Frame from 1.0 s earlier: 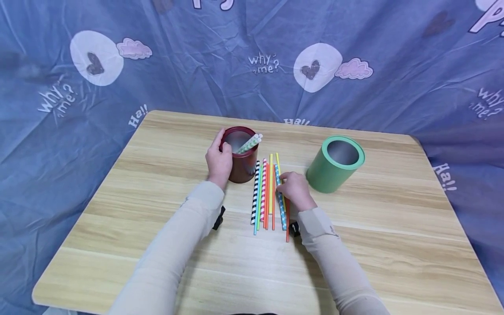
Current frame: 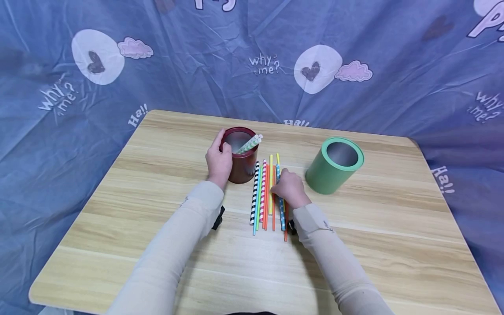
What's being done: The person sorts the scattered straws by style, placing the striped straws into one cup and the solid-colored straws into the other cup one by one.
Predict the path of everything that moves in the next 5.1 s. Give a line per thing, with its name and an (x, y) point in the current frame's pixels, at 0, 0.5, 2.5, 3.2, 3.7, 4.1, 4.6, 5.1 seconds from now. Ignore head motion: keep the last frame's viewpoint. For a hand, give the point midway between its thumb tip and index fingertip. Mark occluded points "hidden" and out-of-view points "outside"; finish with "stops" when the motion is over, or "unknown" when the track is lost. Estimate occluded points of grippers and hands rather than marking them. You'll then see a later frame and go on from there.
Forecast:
blue polka-dot straw: (281, 198) (283, 196) (280, 166) (286, 141) (285, 133) (276, 131) (258, 139) (251, 144)
right hand: (283, 184) (286, 184) (294, 151) (304, 129) (303, 124) (292, 123) (273, 131) (262, 139)

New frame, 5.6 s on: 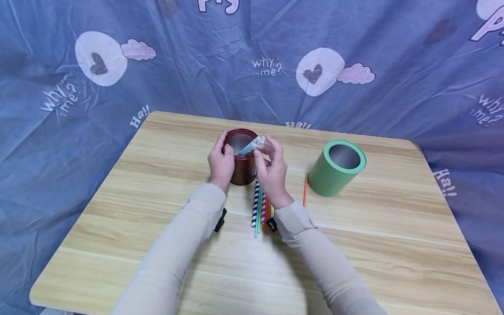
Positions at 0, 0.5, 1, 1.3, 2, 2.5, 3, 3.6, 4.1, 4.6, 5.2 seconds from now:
thick yellow straw: (272, 207) (272, 207) (272, 207) (272, 207) (272, 207) (273, 186) (272, 186) (272, 185) (275, 186) stops
right hand: (266, 144) (275, 149) (288, 160) (283, 172) (277, 182) (276, 182) (275, 183) (275, 183) (277, 182) stops

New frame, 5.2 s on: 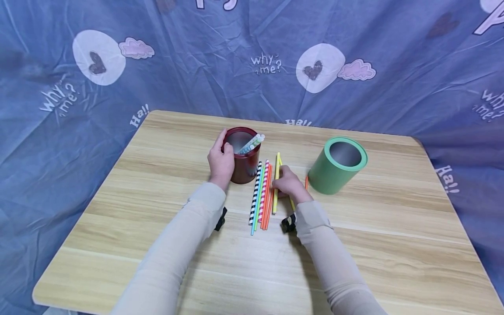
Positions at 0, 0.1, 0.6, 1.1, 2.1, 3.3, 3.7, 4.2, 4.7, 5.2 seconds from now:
thick yellow straw: (276, 183) (276, 182) (277, 172) (281, 156) (295, 139) (289, 127) (274, 134) (252, 145) stops
right hand: (280, 177) (280, 176) (284, 166) (289, 152) (302, 135) (292, 128) (280, 134) (278, 134) (285, 136) (282, 149)

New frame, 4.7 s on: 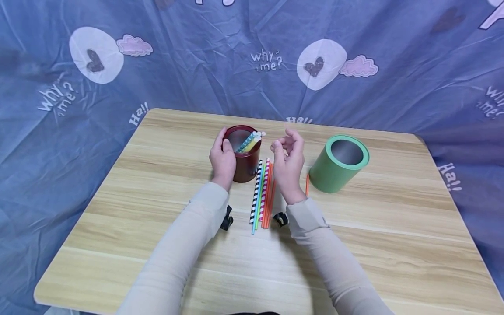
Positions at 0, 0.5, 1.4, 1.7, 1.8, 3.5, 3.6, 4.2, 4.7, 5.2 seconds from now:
right hand: (286, 135) (283, 148) (274, 175) (272, 180) (272, 180) (269, 180) (269, 178) (269, 176) (269, 177) (274, 176)

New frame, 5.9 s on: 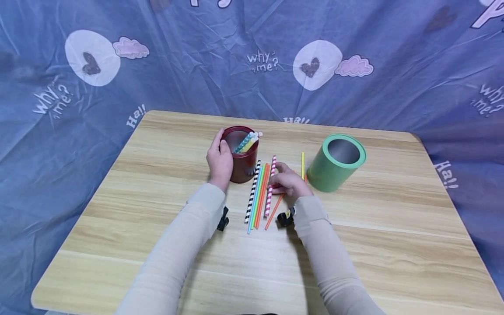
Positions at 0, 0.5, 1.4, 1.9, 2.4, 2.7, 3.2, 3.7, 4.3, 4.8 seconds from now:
pink-and-white striped straw: (270, 186) (271, 184) (275, 170) (277, 162) (280, 155) (286, 149) (295, 141) (294, 132) (277, 133) (261, 141)
right hand: (278, 173) (281, 171) (289, 159) (292, 152) (300, 144) (306, 140) (316, 132) (315, 125) (290, 129) (273, 137)

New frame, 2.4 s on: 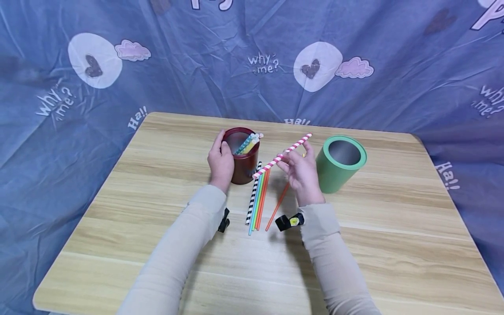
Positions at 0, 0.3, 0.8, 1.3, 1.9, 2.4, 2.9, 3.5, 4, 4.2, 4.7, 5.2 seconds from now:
pink-and-white striped straw: (281, 156) (287, 150) (296, 142) (296, 134) (278, 134) (263, 143) (244, 146) stops
right hand: (301, 145) (307, 141) (317, 133) (316, 126) (291, 131) (274, 138) (273, 139) (277, 140) (282, 147) (278, 152) (270, 164) (263, 175)

